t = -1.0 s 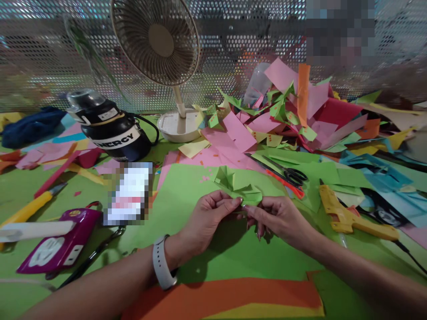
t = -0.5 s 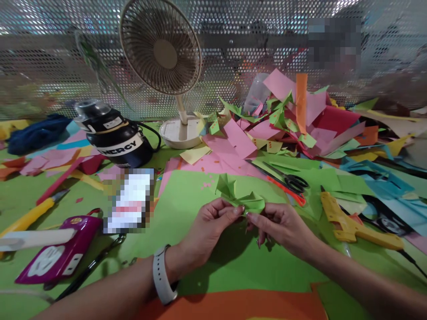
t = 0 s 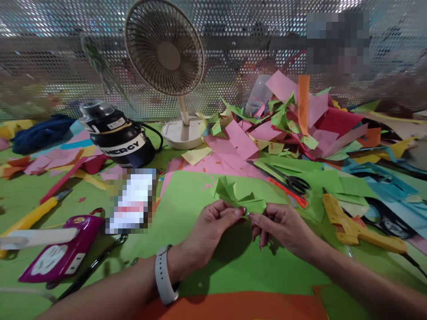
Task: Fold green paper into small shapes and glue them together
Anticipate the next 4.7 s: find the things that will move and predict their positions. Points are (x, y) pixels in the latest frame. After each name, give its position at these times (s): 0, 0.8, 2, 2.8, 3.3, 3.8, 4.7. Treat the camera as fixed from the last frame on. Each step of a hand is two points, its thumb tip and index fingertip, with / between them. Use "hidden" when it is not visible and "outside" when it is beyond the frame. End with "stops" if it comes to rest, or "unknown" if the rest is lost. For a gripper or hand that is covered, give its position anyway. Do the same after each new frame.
folded green paper shape: (239, 196) (238, 196) (232, 196) (255, 222) (250, 231) (259, 192) (246, 233)
left hand: (245, 211)/(244, 211) (248, 212)/(246, 220) (245, 214)/(242, 221) (258, 236)/(247, 245) (251, 220)/(239, 228) (259, 222)/(248, 190) (236, 234)/(238, 215)
right hand: (248, 220)/(255, 228) (249, 220)/(257, 228) (253, 220)/(256, 235) (266, 201)/(269, 225) (267, 197)/(262, 224) (273, 189)/(280, 202) (297, 221)/(283, 206)

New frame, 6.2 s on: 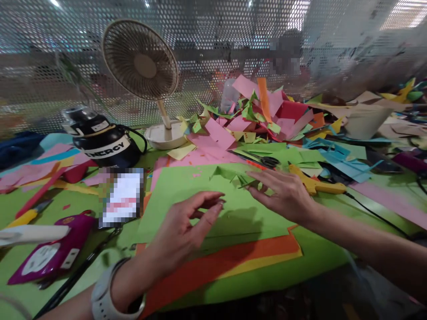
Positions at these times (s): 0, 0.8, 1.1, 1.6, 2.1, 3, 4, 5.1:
folded green paper shape: (234, 178) (233, 187) (230, 176) (233, 176) (234, 177) (231, 179) (230, 183) (232, 183)
yellow hot glue gun: (312, 184) (312, 184) (312, 184) (311, 184) (312, 184) hidden (255, 191) (255, 194)
left hand: (222, 208)/(224, 195) (222, 193)/(221, 192) (216, 182)/(216, 175) (213, 181)/(217, 170) (219, 184)/(220, 181) (217, 183)/(219, 185) (216, 185)/(220, 188) (216, 186)/(220, 189)
right hand: (250, 187)/(244, 176) (245, 191)/(239, 183) (242, 177)/(241, 178) (330, 191)/(309, 172) (330, 192)/(315, 177) unknown

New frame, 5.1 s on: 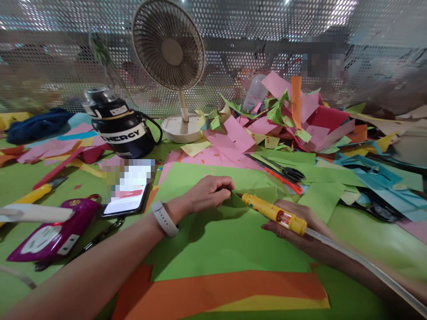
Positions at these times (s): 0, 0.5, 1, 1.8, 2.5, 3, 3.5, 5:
yellow hot glue gun: (274, 213) (274, 213) (273, 213) (273, 213) (273, 219) (347, 227) (343, 201) (330, 198)
left hand: (228, 194)/(232, 198) (228, 194)/(232, 198) (228, 194)/(232, 198) (228, 194)/(232, 197) (227, 195)/(231, 198) (230, 196)/(235, 199) (207, 167)/(212, 165) (220, 216)/(210, 187)
right hand: (264, 222)/(279, 228) (265, 223)/(279, 227) (265, 224)/(280, 228) (265, 225)/(279, 228) (270, 230)/(277, 227) (342, 237)/(345, 223) (345, 213)/(341, 199) (213, 186)/(210, 169)

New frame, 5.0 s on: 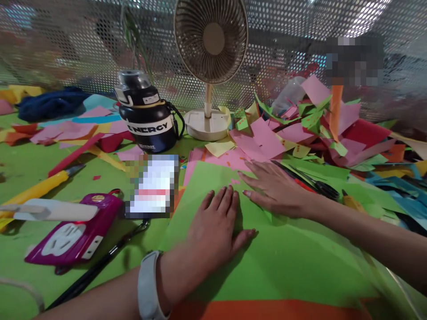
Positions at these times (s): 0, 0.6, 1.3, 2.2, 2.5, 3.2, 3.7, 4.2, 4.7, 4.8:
folded green paper shape: (275, 213) (275, 213) (277, 198) (279, 216) (282, 216) (288, 222) (289, 224) (289, 220) (290, 222) (290, 223)
left hand: (255, 230)/(238, 194) (252, 231)/(237, 194) (274, 213)/(275, 213) (277, 217)/(289, 222) (278, 220)/(287, 223) (287, 233)/(287, 233) (298, 231)/(291, 229) stops
right hand: (246, 196)/(238, 175) (283, 169)/(258, 169) (348, 212)/(320, 209) (330, 239)/(300, 207) (326, 248)/(301, 212) (307, 224)/(293, 206) (307, 225)/(293, 207) (306, 225)/(294, 210) (307, 222)/(294, 209) (310, 223)/(296, 209)

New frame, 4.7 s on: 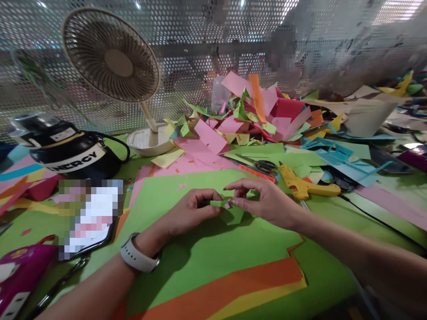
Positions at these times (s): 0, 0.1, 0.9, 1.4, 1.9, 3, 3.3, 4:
right hand: (233, 200)/(224, 192) (235, 200)/(225, 191) (230, 205)/(228, 199) (229, 204)/(229, 202) (232, 199)/(230, 196) (232, 200)/(232, 201) (231, 199)/(231, 201) (235, 199)/(230, 198)

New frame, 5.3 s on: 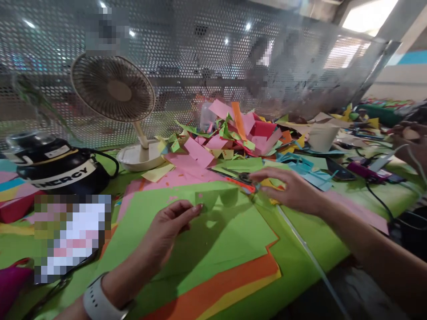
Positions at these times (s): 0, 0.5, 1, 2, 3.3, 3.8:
folded green paper shape: (215, 196) (210, 197) (209, 197) (193, 201) (189, 200) (188, 201)
yellow hot glue gun: (272, 191) (275, 190) (278, 182) (226, 195) (228, 198) (228, 198)
left hand: (204, 207)/(196, 211) (199, 209)/(188, 211) (196, 207)/(188, 209) (194, 201)/(191, 206) stops
right hand: (262, 189)/(248, 179) (289, 195)/(275, 183) (286, 190)/(278, 178) (220, 209)/(224, 211) (221, 212)/(218, 208) (221, 211)/(219, 209)

